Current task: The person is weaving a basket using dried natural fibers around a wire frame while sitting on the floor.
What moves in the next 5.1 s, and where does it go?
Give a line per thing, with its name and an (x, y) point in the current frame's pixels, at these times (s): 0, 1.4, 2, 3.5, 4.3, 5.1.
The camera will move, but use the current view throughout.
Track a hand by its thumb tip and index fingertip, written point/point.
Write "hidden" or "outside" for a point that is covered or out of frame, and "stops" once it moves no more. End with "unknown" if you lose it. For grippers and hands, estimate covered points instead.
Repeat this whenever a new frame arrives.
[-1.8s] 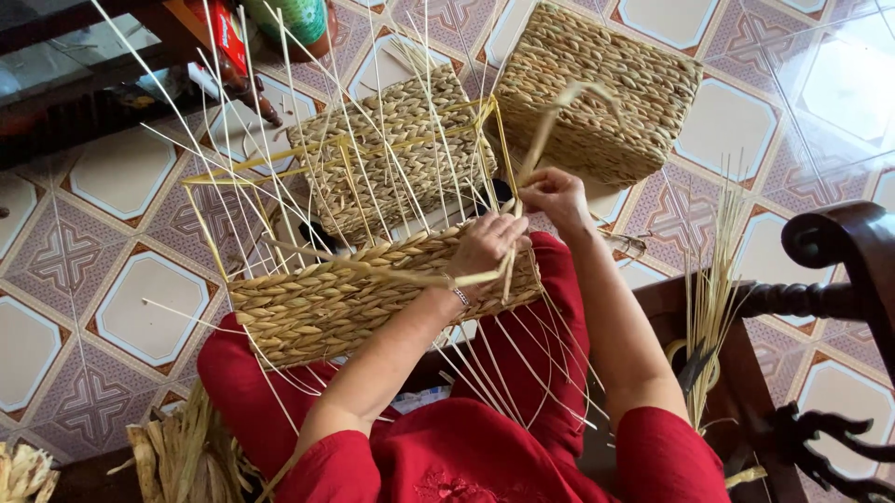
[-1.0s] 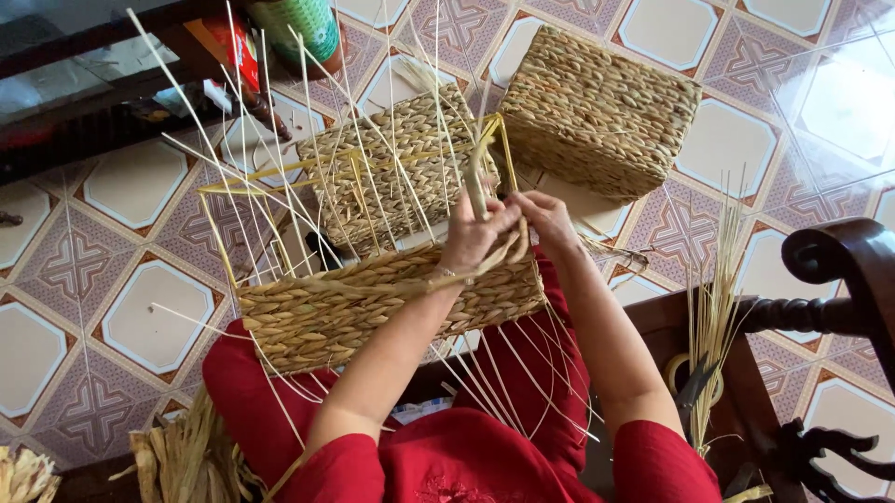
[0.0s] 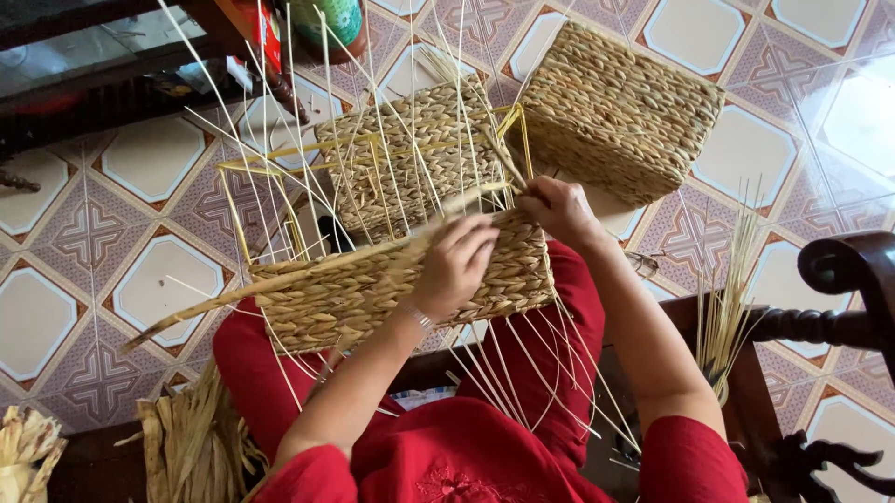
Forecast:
long dried fiber weaving strands: (420, 235) (469, 253) (453, 242) (451, 244) (420, 244) (442, 217)
left hand: (492, 238)/(493, 235) (487, 207)/(468, 149) (482, 267)/(467, 247) (477, 206)/(467, 183) (463, 251)/(454, 248) (484, 196)/(485, 194)
right hand: (523, 203)/(523, 191) (516, 216)/(517, 210) (514, 199)/(520, 177) (505, 215)/(503, 213) (491, 207)/(488, 197) (502, 210)/(500, 206)

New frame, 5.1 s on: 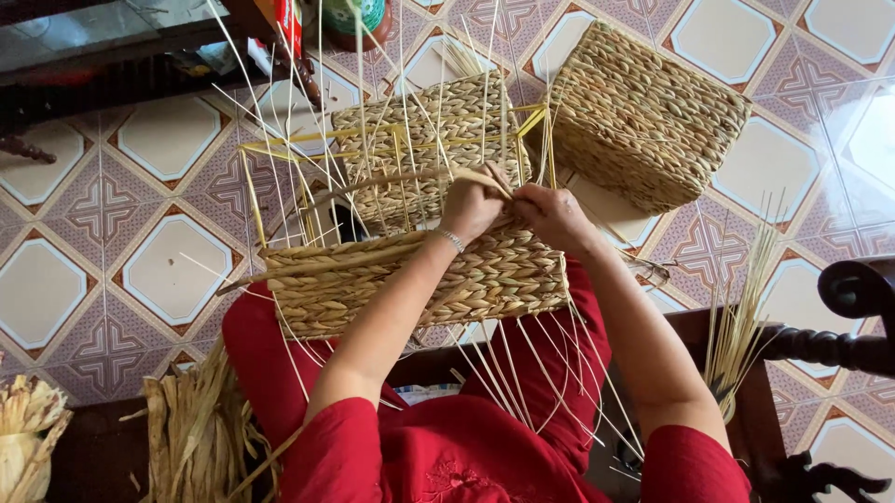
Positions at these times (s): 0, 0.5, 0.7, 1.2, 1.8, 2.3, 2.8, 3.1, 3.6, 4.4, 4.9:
long dried fiber weaving strands: (454, 210) (438, 232) (459, 250) (451, 257) (431, 252) (451, 239) (450, 242) (435, 239) (444, 198) (426, 232) (422, 235)
left hand: (498, 191)/(499, 190) (489, 222)/(492, 200) (473, 227)/(479, 203) (453, 294)/(457, 284) (398, 186)/(407, 185) (496, 211)/(489, 209) (491, 204)/(491, 207) (482, 258)/(471, 235) (460, 193)/(463, 191) (471, 221)/(475, 223) (428, 231)/(425, 229)
right hand: (515, 206)/(513, 202) (509, 206)/(507, 205) (509, 212)/(505, 208) (503, 201)/(506, 196) (507, 207)/(511, 201) (508, 215)/(512, 210) (505, 207)/(512, 202) (489, 199)/(493, 180) (495, 212)/(494, 208) (487, 207)/(484, 209) (480, 198)/(487, 187)

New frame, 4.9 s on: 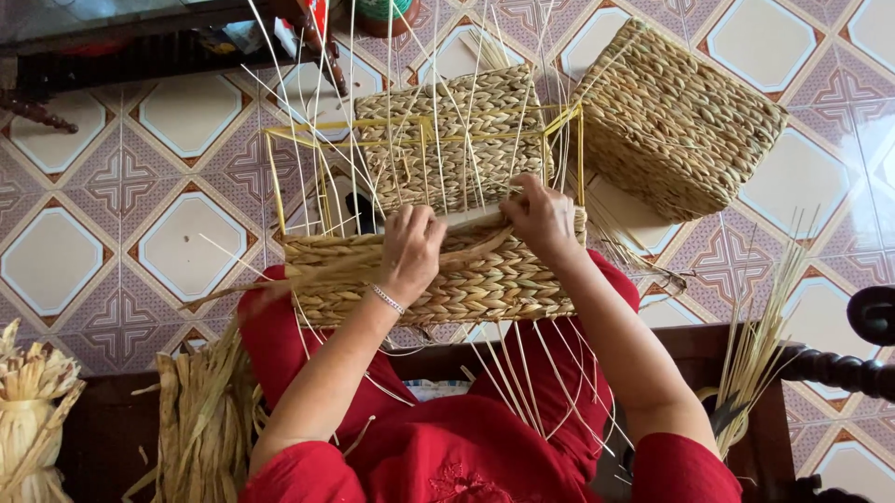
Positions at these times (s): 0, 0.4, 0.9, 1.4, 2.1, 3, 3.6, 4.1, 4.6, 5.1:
long dried fiber weaving strands: (441, 235) (430, 236) (416, 204) (427, 197) (445, 170) (443, 231) (443, 239) (429, 197) (442, 195) (437, 239)
left hand: (447, 231)/(444, 228) (435, 234)/(436, 239) (481, 224)/(483, 223) (486, 197)/(484, 192) (441, 166)/(445, 169) (435, 228)/(430, 213) (429, 272)/(433, 236) (445, 212)/(446, 202) (466, 201)/(468, 212) (429, 232)/(430, 222)
right hand: (504, 201)/(512, 190) (503, 222)/(491, 210) (504, 218)/(507, 216) (505, 216)/(507, 215) (507, 213)/(508, 212) (492, 217)/(492, 217) (494, 203)/(502, 189) (485, 219)/(482, 215) (494, 216)/(491, 206) (483, 218)/(484, 220)

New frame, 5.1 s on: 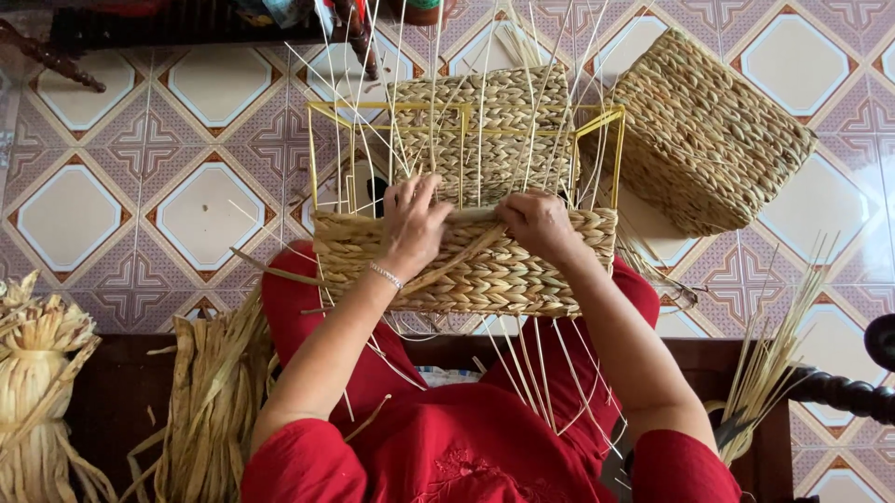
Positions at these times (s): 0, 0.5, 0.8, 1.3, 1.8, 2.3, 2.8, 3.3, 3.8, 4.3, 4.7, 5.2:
long dried fiber weaving strands: (454, 226) (428, 230) (430, 210) (432, 192) (425, 196) (438, 224) (433, 235) (453, 207) (462, 196) (438, 214) (436, 235) (410, 228)
left hand: (448, 218)/(449, 209) (442, 261)/(435, 256) (434, 193)/(426, 191) (486, 188)/(484, 187) (440, 213)/(463, 221) (426, 216)/(425, 213) (437, 276)/(444, 228) (459, 201)/(461, 196) (478, 182)/(462, 171) (429, 205)/(426, 203) (410, 212)/(428, 228) (428, 270)/(399, 245)
right hand: (502, 210)/(503, 212) (494, 200)/(488, 197) (483, 216)/(481, 209) (500, 210)/(500, 213) (482, 203)/(487, 197) (484, 199)/(487, 204) (486, 189)/(486, 177) (478, 194)/(480, 185) (469, 207)/(477, 216) (478, 203)/(480, 185) (461, 201)/(475, 188) (458, 194)/(460, 191)

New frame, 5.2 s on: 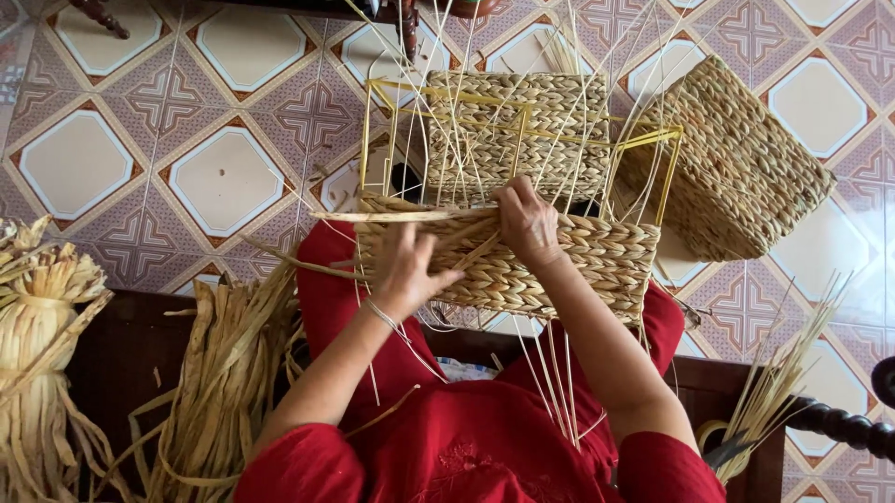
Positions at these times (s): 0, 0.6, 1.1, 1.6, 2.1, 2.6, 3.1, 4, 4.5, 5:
partly woven basket on yellow wire frame: (510, 235) (515, 239) (520, 235) (520, 236) (525, 234) (525, 234) (527, 236) stops
long dried fiber weaving strands: (447, 224) (475, 180) (483, 190) (466, 214) (460, 218) (459, 203) (483, 187) (458, 215) (452, 199) (478, 165)
left hand: (461, 268)/(434, 239) (486, 197)/(487, 195) (469, 182)/(479, 190) (469, 218)/(448, 163) (447, 225)/(436, 213) (453, 184)/(453, 181) (479, 179)/(472, 186) (447, 232)/(437, 211) (433, 173)/(427, 173) (490, 176)/(480, 183)
right hand: (500, 195)/(503, 193) (506, 208)/(505, 202) (511, 204)/(510, 200) (501, 199)/(502, 208) (508, 186)/(516, 178) (492, 208)/(489, 202) (506, 199)/(504, 194) (495, 186)/(508, 176) (478, 204)/(475, 198) (492, 204)/(493, 202)

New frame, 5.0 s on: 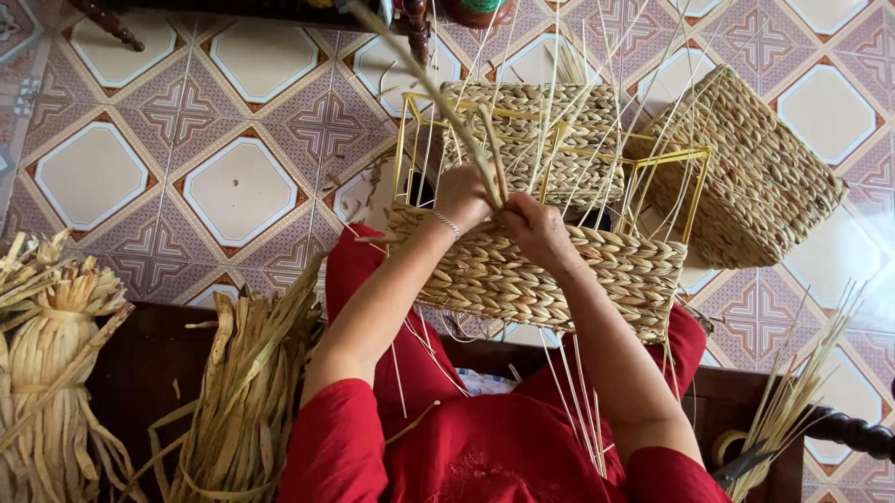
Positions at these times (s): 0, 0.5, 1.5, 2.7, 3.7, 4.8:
long dried fiber weaving strands: (487, 175) (438, 211) (449, 220) (451, 227) (446, 222) (447, 235)
single dried fiber strand: hidden hidden hidden hidden (307, 276) (505, 227)
left hand: (499, 185)/(488, 193) (457, 214)/(461, 212) (429, 243)/(424, 244) (460, 211)/(454, 198) (293, 285)/(290, 285) (472, 212)/(466, 208)
right hand: (502, 215)/(503, 213) (489, 198)/(491, 200) (485, 200)/(481, 192) (480, 208)/(476, 211) (480, 196)/(483, 189) (474, 222)/(480, 217)

